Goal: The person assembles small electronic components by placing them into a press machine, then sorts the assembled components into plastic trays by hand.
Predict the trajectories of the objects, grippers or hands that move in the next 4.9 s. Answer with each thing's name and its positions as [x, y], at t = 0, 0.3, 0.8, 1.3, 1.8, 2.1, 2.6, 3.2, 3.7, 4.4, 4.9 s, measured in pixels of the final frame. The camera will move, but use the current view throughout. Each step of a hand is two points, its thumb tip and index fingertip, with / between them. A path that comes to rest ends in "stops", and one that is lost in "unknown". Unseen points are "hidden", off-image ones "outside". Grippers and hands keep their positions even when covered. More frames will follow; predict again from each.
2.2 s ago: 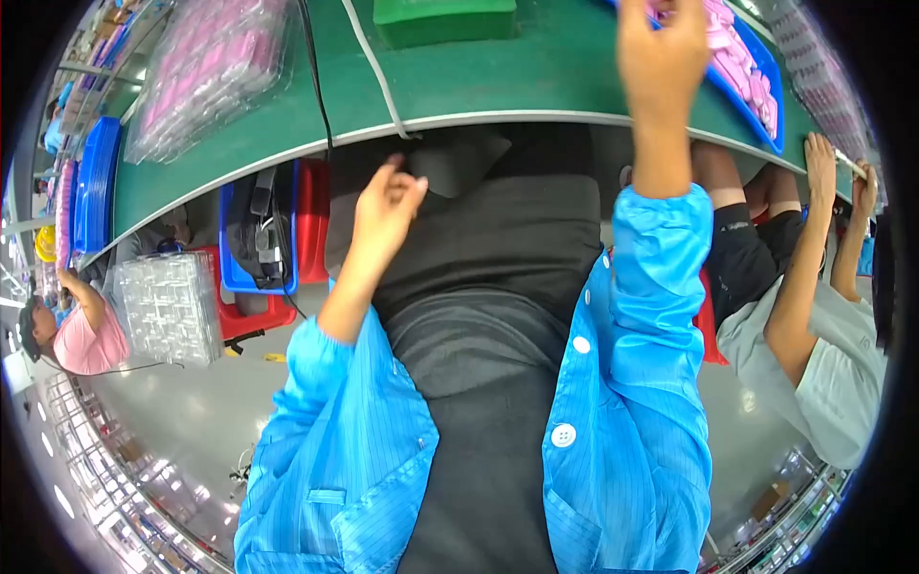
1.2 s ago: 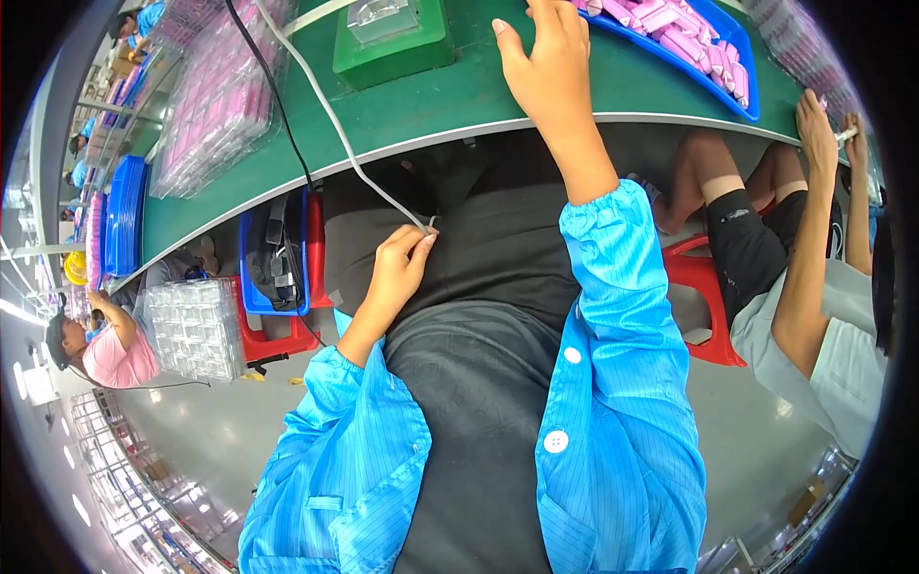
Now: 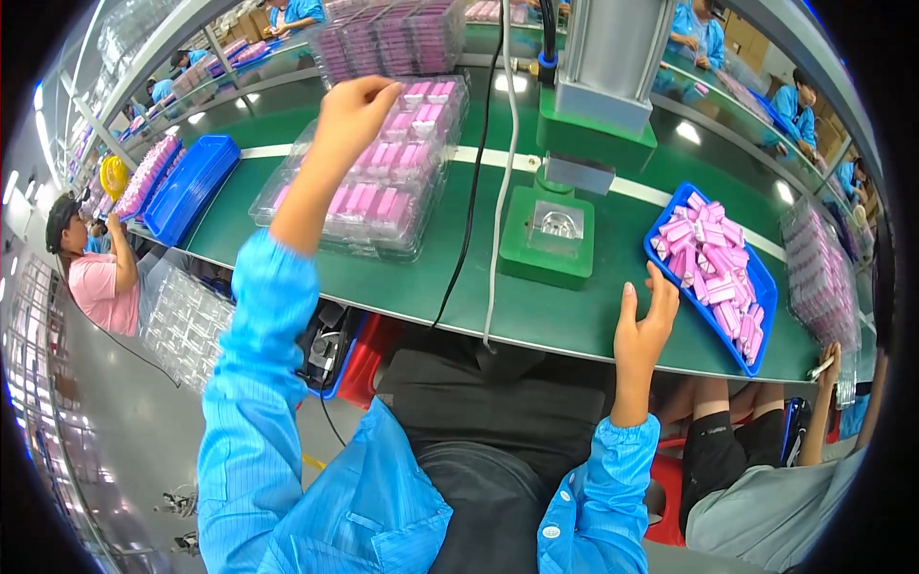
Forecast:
pink component: hidden hidden [514, 174] [553, 198] [558, 204] [555, 208] [553, 220] [552, 223] [588, 200] hidden hidden
left hand: [398, 91]/[393, 90] [420, 118]/[404, 107] [529, 181]/[519, 175] [562, 216]/[561, 190] [546, 218]/[537, 206] [545, 220]/[538, 211] [544, 224]/[550, 208] [544, 225]/[545, 211] [539, 203]/[526, 175] [387, 93]/[382, 90] [419, 75]/[408, 70]
right hand: [632, 288]/[649, 266] [625, 287]/[642, 265] [628, 283]/[641, 260] [559, 215]/[560, 187] [563, 221]/[569, 207] [560, 227]/[565, 214] [558, 227]/[561, 210] [559, 227]/[562, 212] [595, 202]/[601, 193] [622, 209]/[637, 183] [621, 207]/[635, 184]

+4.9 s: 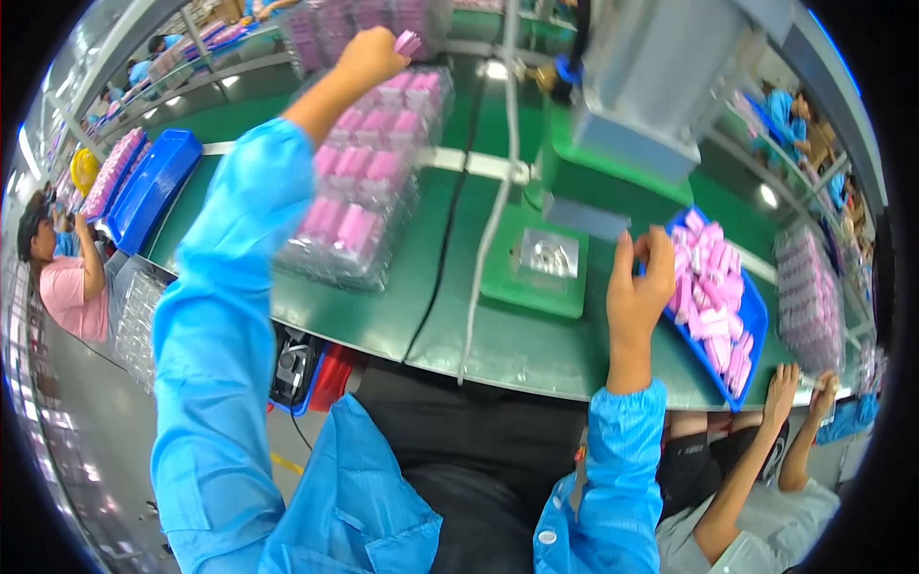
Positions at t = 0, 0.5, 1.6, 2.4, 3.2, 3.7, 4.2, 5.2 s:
pink component: [406, 44] [565, 229] [552, 233] [551, 251] [646, 209] hidden hidden hidden
pink component: hidden hidden hidden hidden hidden hidden [374, 83] [553, 229]
left hand: [404, 65]/[393, 58] [567, 248]/[560, 228] [541, 250]/[536, 234] [546, 251]/[546, 233] [489, 153]/[474, 142] [396, 79]/[394, 78] [381, 87]/[369, 79] [558, 254]/[567, 216]
right hand: [627, 237]/[646, 214] [574, 242]/[580, 218] [558, 254]/[561, 239] [560, 256]/[561, 242] [647, 229]/[648, 221] [631, 249]/[647, 224] [610, 249]/[618, 227] [562, 247]/[567, 222]

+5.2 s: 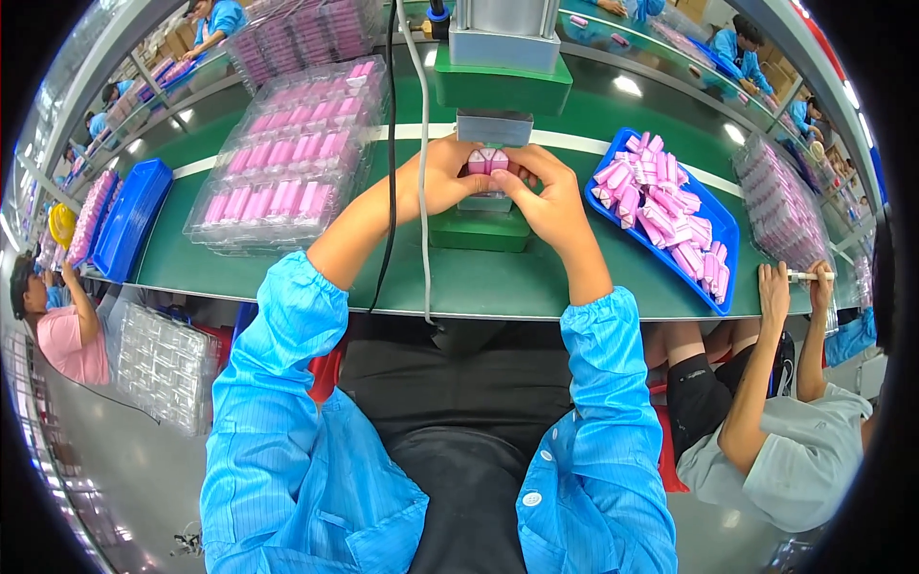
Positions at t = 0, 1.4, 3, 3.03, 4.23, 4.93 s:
blue tray of pink parts: [665, 215] [665, 215] [676, 222] [675, 221] [672, 207] [684, 229]
pink component: [488, 164] [490, 184] hidden hidden [573, 226] [625, 208]
left hand: [497, 184]/[500, 151] [484, 182]/[482, 171] [362, 146]/[353, 142] [366, 152]/[356, 147] [562, 315]/[573, 292] [622, 224]/[611, 203]
right hand: [498, 176]/[499, 155] [497, 187]/[501, 171] [612, 134]/[627, 125] [600, 137]/[614, 128] [679, 281]/[666, 266] [699, 299]/[731, 301]

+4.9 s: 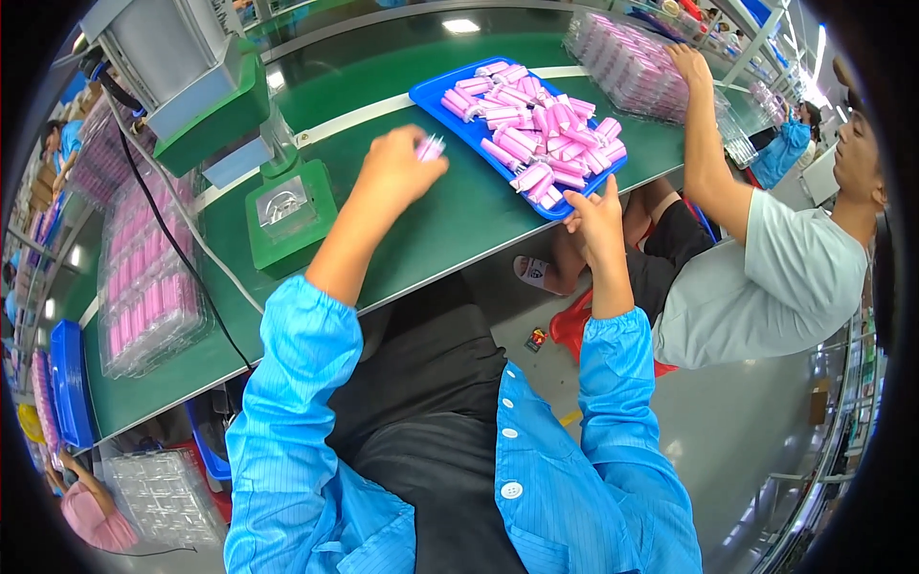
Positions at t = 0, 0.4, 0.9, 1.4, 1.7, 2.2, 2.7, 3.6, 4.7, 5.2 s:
blue tray of pink parts: [524, 132] [491, 127] [488, 129] [470, 130] stops
pink component: [429, 148] [440, 135] [415, 128] stops
pink component: [148, 167] [148, 167] [148, 167] [148, 167] [148, 167] [148, 167] [178, 158] [285, 184] [291, 184] [298, 183]
left hand: [438, 164]/[422, 149] [464, 152]/[435, 116] [426, 184]/[412, 164] [428, 310]/[422, 270] [455, 387]/[470, 352] [102, 251]/[99, 232] [181, 158]/[172, 161] [290, 207]/[279, 168] [273, 207]/[266, 199] [276, 206]/[271, 198]
right hand: [569, 191]/[611, 175] [584, 161]/[595, 146] [512, 199]/[523, 166] [360, 331]/[387, 255] [361, 256]/[370, 169] [411, 209]/[410, 183] [410, 235]/[406, 217] [329, 206]/[327, 180] [286, 201]/[287, 185] [293, 201]/[291, 187]

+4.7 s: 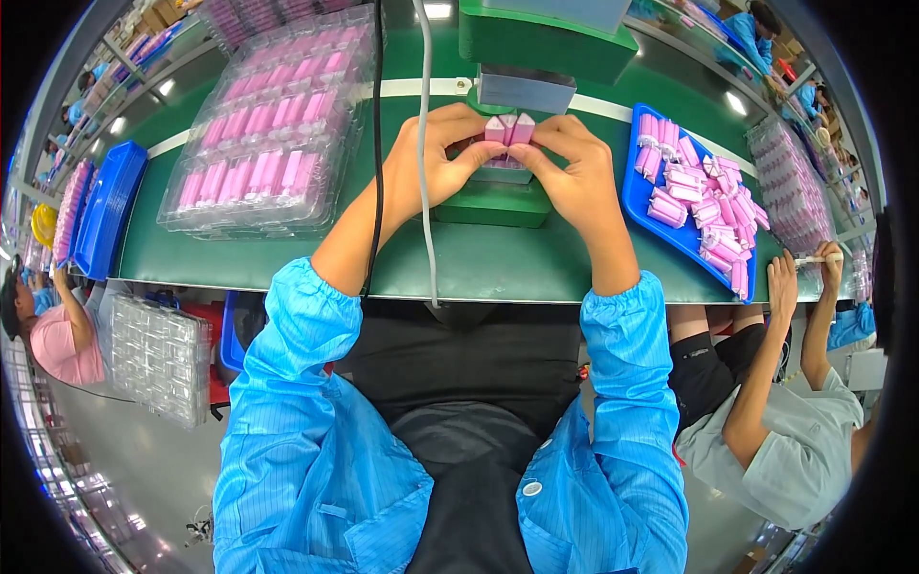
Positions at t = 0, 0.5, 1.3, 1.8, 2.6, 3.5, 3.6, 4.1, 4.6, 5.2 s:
clear plastic tray: [270, 118] [270, 118] [270, 118] [270, 118] [170, 88] [146, 366] [147, 363] [157, 366] stops
pink component: [508, 133] [513, 135] [508, 157] [509, 149] [659, 164] hidden hidden hidden hidden hidden
left hand: [499, 150]/[489, 136] [499, 149]/[492, 136] [500, 155]/[497, 141] [498, 152]/[495, 136] [126, 114]/[139, 122] [198, 343]/[188, 348] [201, 330]/[189, 333] [205, 335]/[198, 320] [206, 335]/[198, 321] [270, 167]/[262, 151]
right hand: [515, 152]/[521, 136] [520, 156]/[522, 140] [516, 157]/[518, 144] [516, 151]/[516, 138] [647, 175]/[669, 148] [627, 212]/[649, 198] [631, 214]/[654, 201] [637, 211]/[662, 199] [628, 208]/[653, 194] [627, 223]/[642, 194]

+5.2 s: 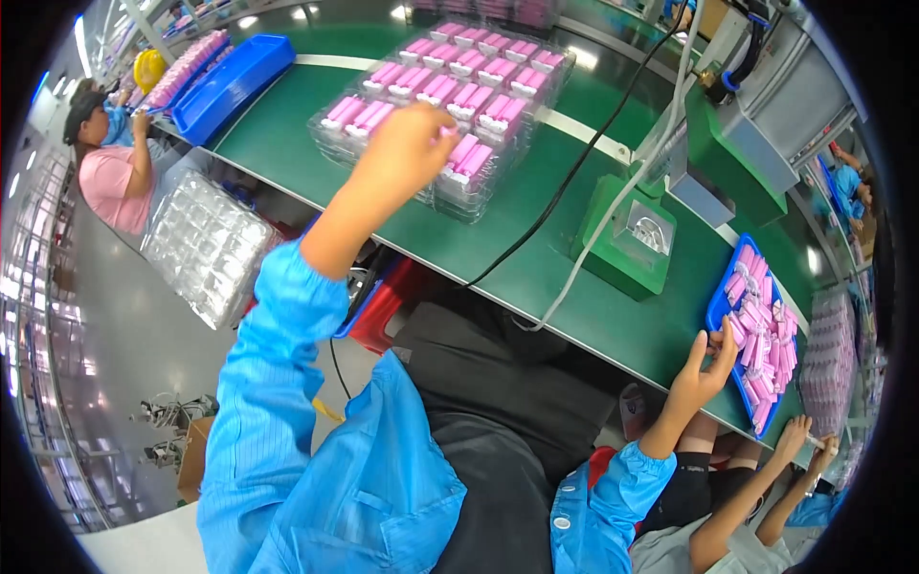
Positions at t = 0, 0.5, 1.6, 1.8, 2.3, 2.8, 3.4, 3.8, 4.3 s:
pink component: [468, 158] [480, 173] [668, 227] [661, 225] [658, 226] [658, 226] [662, 230] hidden hidden
pink component: [438, 151] [438, 151] [438, 151] [438, 151] [438, 151] [438, 151] [438, 151] [433, 146] [586, 152]
left hand: [452, 141]/[448, 124] [481, 167]/[480, 150] [654, 230]/[656, 211] [642, 233]/[645, 217] [642, 232]/[641, 216] [643, 234]/[645, 221] [646, 237]/[647, 222] [439, 128]/[422, 105] [594, 170]/[578, 157]
right hand: [704, 335]/[725, 317] [714, 340]/[732, 323] [672, 242]/[675, 224] [665, 241]/[670, 225] [658, 241]/[663, 231] [655, 245]/[660, 233] [659, 244]/[666, 234] [760, 266]/[781, 272] [689, 236]/[707, 219]

